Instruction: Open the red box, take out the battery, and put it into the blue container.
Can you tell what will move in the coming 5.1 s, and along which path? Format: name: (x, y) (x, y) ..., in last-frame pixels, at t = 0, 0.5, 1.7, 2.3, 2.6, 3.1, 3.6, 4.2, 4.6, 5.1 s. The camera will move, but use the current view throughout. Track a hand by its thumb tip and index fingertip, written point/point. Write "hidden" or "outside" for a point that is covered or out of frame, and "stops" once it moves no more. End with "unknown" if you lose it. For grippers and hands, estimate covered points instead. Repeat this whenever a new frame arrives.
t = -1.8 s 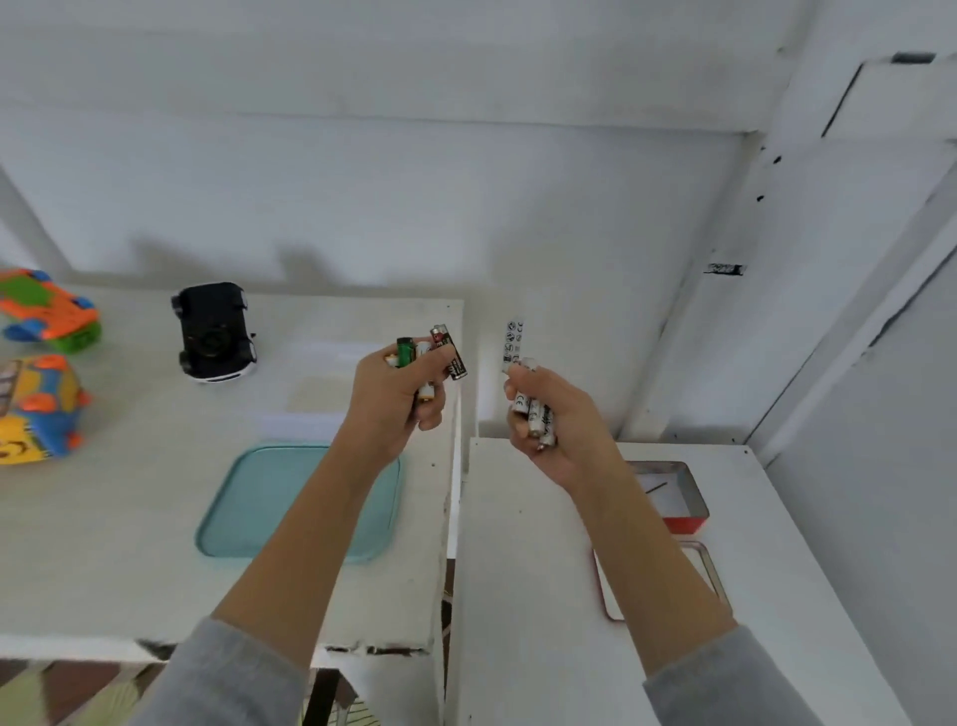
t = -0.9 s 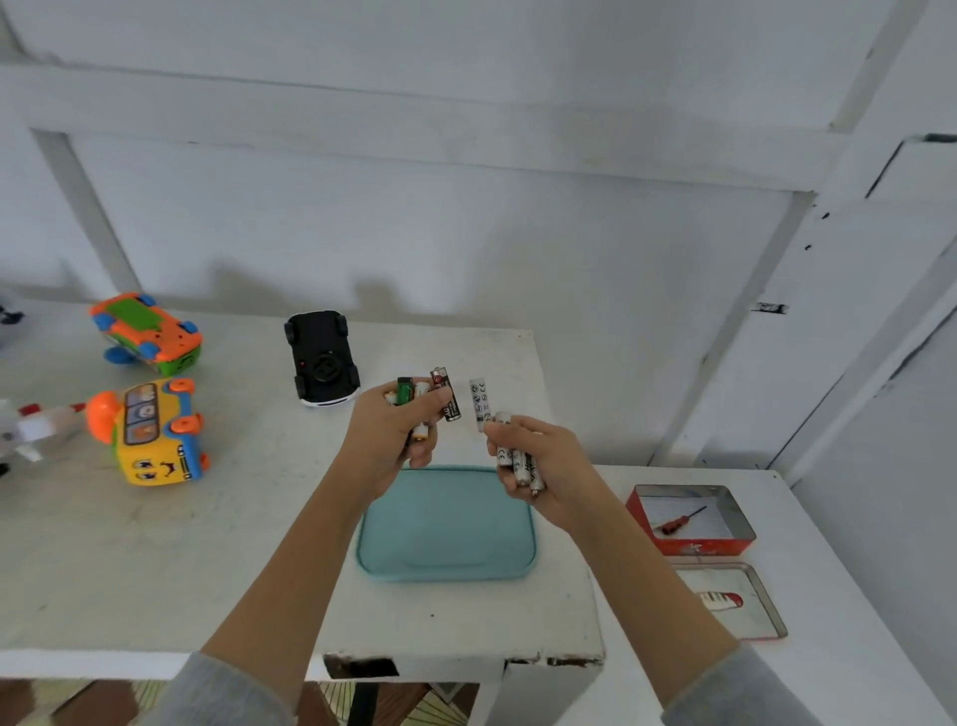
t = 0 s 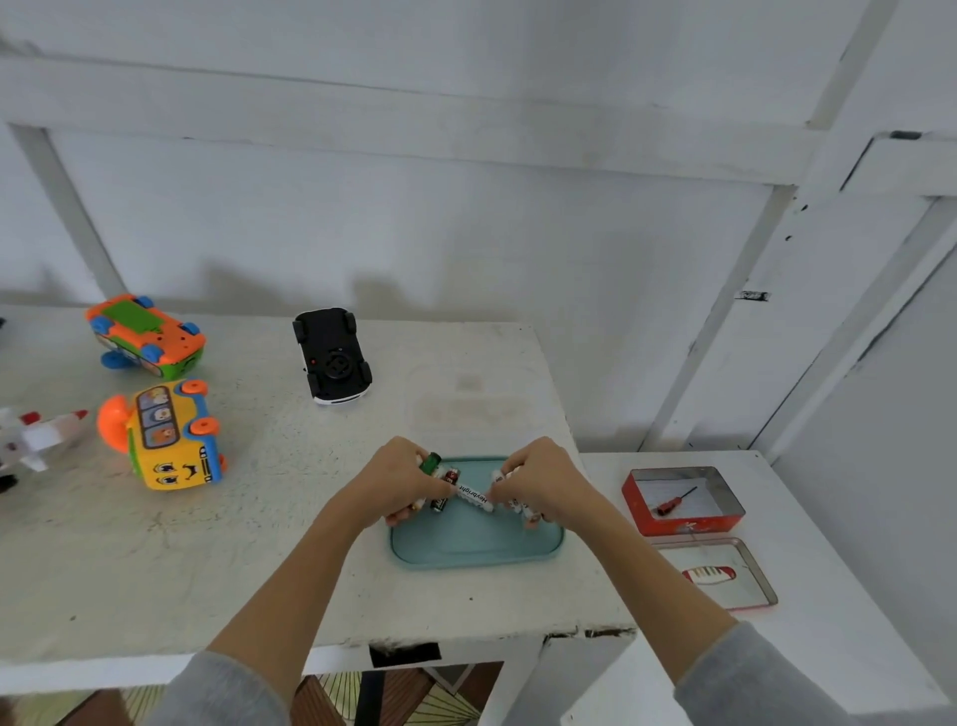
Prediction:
bunch of mixed green, black and white batteries: (435, 479) (428, 471) (428, 493) (432, 485) (431, 485) (436, 488) (436, 509) (428, 497) stops
bunch of white batteries: (501, 495) (498, 483) (477, 508) (483, 501) (482, 499) (480, 503) (477, 496) (465, 507) stops
left hand: (453, 490)/(432, 493) (458, 472)/(418, 474) (448, 443)/(439, 457) (454, 452)/(464, 439) (438, 448)/(459, 443) (429, 463)/(435, 448) (458, 462)/(458, 459) (429, 431)/(436, 436) (430, 430)/(437, 435) (496, 412)/(504, 418)
right hand: (491, 499)/(500, 497) (483, 480)/(503, 471) (488, 430)/(520, 460) (498, 457)/(500, 447) (493, 462)/(494, 447) (494, 463)/(487, 448) (503, 476)/(505, 468) (513, 478)/(520, 480) (507, 482)/(515, 462) (565, 457)/(561, 448)

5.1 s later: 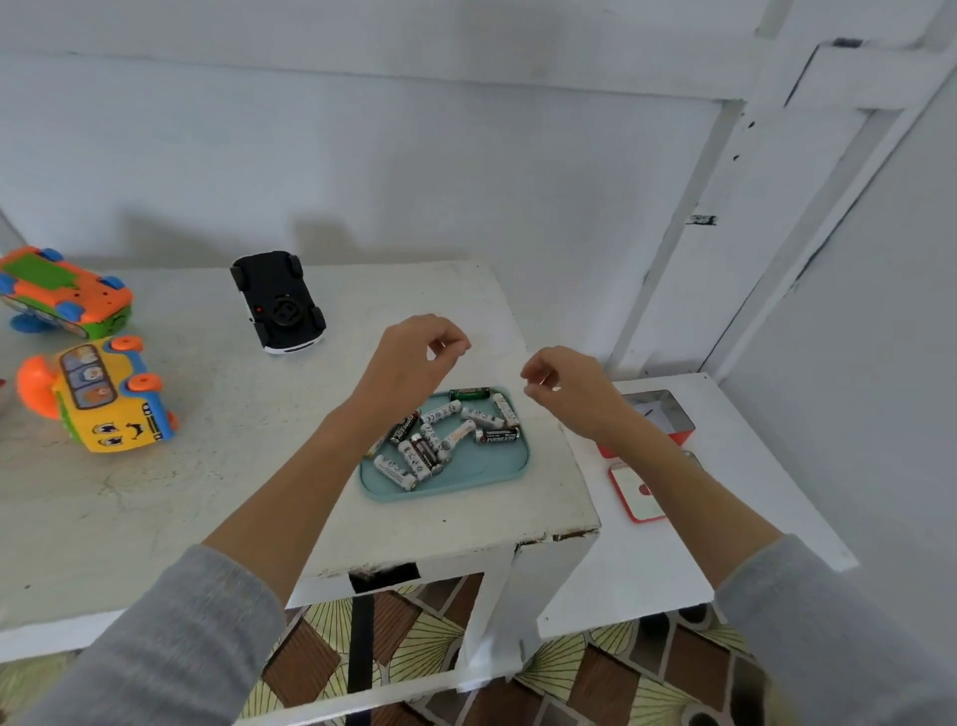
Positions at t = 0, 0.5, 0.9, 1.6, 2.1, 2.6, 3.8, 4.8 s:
white battery: hidden hidden hidden hidden hidden (614, 432) (598, 406) (626, 424)
white battery: hidden hidden hidden (616, 447) (616, 447) (616, 447) (612, 444) (665, 387)
black and gold battery: hidden hidden hidden (639, 439) (639, 439) (632, 448) (617, 438) (681, 390)
left hand: (457, 343)/(465, 348) (673, 363)/(676, 368) (700, 387)/(703, 391) (625, 402)/(629, 404) (620, 424)/(622, 420) (606, 439)/(606, 435) (604, 420)/(609, 404) (637, 427)/(629, 427)
right hand: (529, 382)/(524, 375) (736, 402)/(730, 398) (777, 412)/(769, 408) (688, 396)/(680, 394) (652, 434)/(647, 432) (641, 448)/(638, 444) (617, 447)/(617, 440) (668, 395)/(668, 396)

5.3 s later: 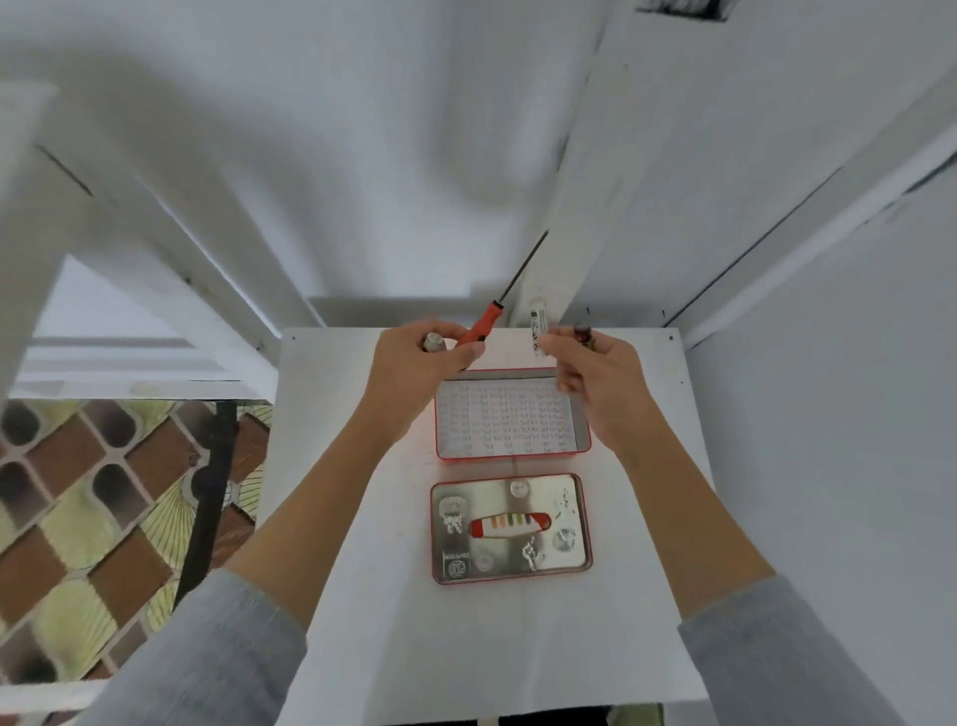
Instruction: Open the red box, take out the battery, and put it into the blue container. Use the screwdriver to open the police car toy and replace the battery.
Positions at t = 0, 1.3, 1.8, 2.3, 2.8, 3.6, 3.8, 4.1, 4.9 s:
white battery: (432, 343) hidden outside outside outside outside stops
white battery: (540, 326) hidden outside outside stops
black and gold battery: (583, 335) hidden outside outside outside stops

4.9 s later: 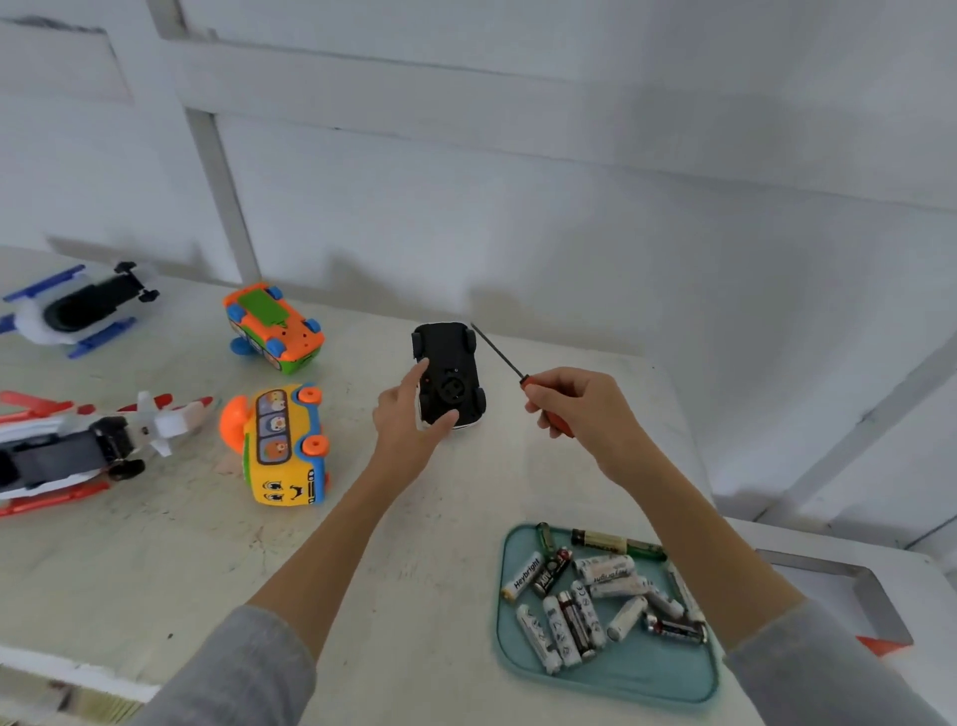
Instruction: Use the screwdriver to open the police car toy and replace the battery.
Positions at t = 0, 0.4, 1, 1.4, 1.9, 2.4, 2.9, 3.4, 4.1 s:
red-handled screwdriver: (526, 382) (512, 352) (490, 341) (488, 336) (509, 340) (501, 352) (500, 335) (489, 376) (491, 378)
black and white toy police car: (447, 373) (448, 372) (443, 368) (448, 353) (462, 357) (456, 370) (438, 370) (421, 375) (421, 377)
black battery cover: (444, 346) (446, 345) (441, 340) (443, 321) (458, 323) (449, 337) (436, 341) (420, 346) (422, 348)
left hand: (452, 407)/(423, 358) (467, 373)/(422, 330) (442, 372)/(412, 329) (443, 365)/(414, 307) (464, 369)/(429, 305) (461, 389)/(418, 317) (444, 382)/(409, 325) (436, 381)/(399, 332) (434, 390)/(399, 337)
right hand: (529, 389)/(523, 389) (515, 355)/(509, 356) (475, 351)/(465, 333) (472, 355)/(458, 319) (488, 364)/(476, 327) (485, 373)/(470, 338) (482, 341)/(481, 319) (488, 377)/(484, 381) (490, 378)/(484, 381)

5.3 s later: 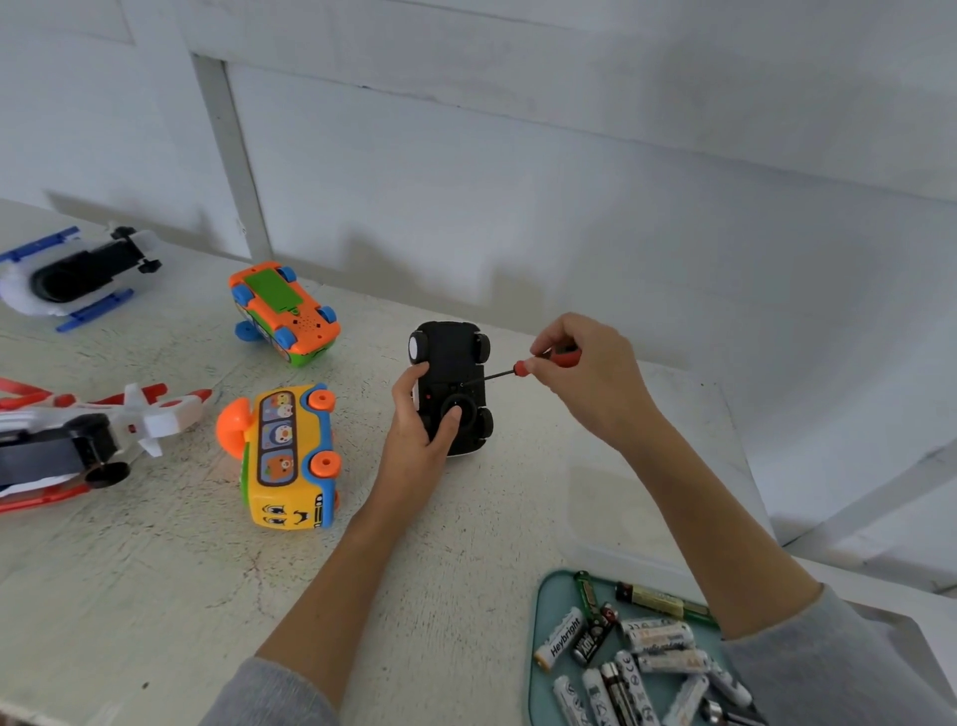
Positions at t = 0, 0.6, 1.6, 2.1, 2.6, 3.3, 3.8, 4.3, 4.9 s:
red-handled screwdriver: (523, 368) (518, 368) (524, 368) (525, 371) (528, 369) (527, 372) (528, 378) (528, 384) (531, 397)
right hand: (526, 355)/(533, 348) (531, 378)/(523, 377) (524, 354)/(524, 334) (518, 346)/(530, 340) (535, 348)/(538, 342) (532, 365)/(529, 349) (519, 365)/(527, 341) (536, 349)/(540, 362) (536, 400)/(516, 378)

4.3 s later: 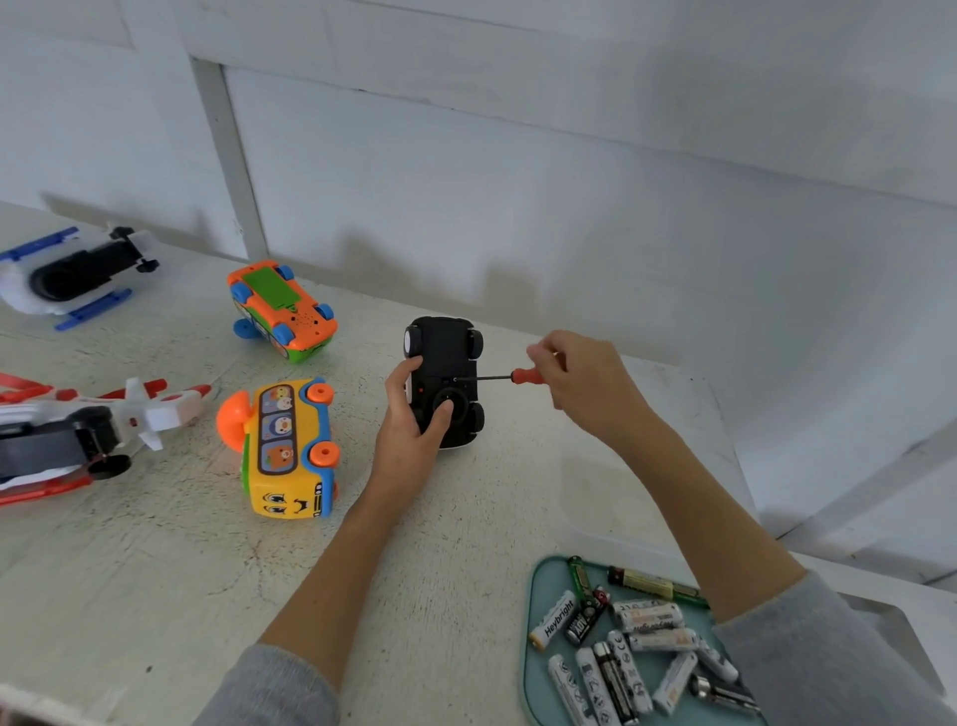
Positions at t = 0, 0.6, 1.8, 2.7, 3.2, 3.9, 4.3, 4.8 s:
red-handled screwdriver: (520, 376) (524, 389) (494, 405) (492, 397) (507, 401) (498, 400) (514, 399) (550, 453)
black and white toy police car: (444, 380) (445, 381) (441, 378) (435, 373) (434, 380) (450, 392) (455, 395) (419, 373)
black battery cover: (446, 349) (445, 348) (440, 345) (432, 337) (431, 346) (450, 354) (461, 366) (491, 440)
left hand: (446, 398)/(423, 357) (447, 398)/(422, 356) (437, 395)/(417, 353) (427, 383)/(411, 348) (426, 391)/(407, 355) (443, 403)/(427, 363) (448, 410)/(434, 365) (425, 399)/(392, 359)
right hand: (528, 342)/(532, 355) (529, 392)/(509, 371) (502, 407)/(495, 411) (499, 402)/(488, 402) (517, 401)/(503, 402) (477, 391)/(456, 356) (497, 394)/(477, 369) (529, 447)/(504, 429)

